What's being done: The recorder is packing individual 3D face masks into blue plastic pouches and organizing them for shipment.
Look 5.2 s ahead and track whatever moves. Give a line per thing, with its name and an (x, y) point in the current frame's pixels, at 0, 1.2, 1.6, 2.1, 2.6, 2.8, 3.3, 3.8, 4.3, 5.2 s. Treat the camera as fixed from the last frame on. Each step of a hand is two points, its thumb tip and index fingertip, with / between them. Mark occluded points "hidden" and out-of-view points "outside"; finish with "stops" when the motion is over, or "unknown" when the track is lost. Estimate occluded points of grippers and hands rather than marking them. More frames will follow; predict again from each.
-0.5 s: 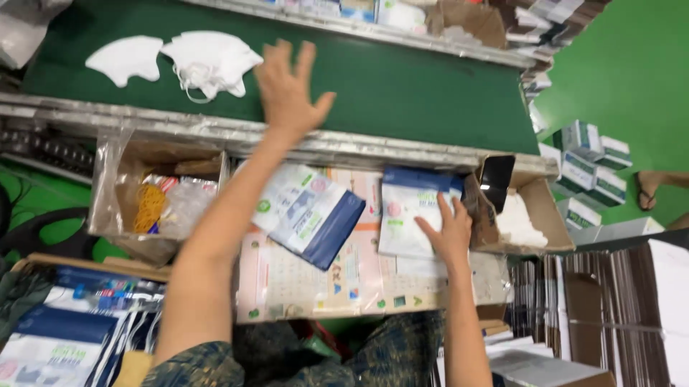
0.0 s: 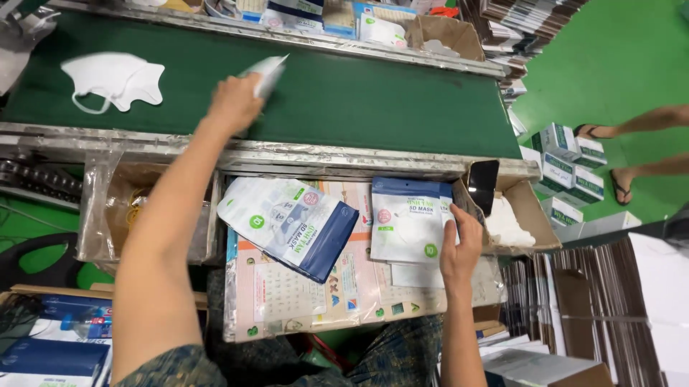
bunch of white face masks: (265, 75) (383, 324) (382, 333) (381, 354) (430, 302) (425, 304) (417, 301) (428, 332) hidden hidden
blue and white mask pouch: (291, 224) (291, 224) (291, 224) (291, 224) (290, 227) (289, 226) (370, 275) (431, 311) (417, 343) (404, 225)
left hand: (257, 103)/(256, 90) (365, 322)/(368, 303) (366, 330)/(370, 301) (362, 348)/(391, 324) (345, 239)/(338, 233) (336, 231)/(334, 230) (385, 282)/(389, 246) (446, 363)/(465, 306) (421, 340)/(423, 328) (398, 224)/(360, 195)
right hand: (447, 222)/(456, 204) (412, 325)/(462, 292) (379, 325)/(384, 300) (365, 324)/(377, 285) (406, 303)/(416, 288) (402, 312)/(413, 294) (400, 298)/(417, 278) (421, 343)/(419, 324) (437, 353)/(441, 333) (417, 228)/(449, 219)

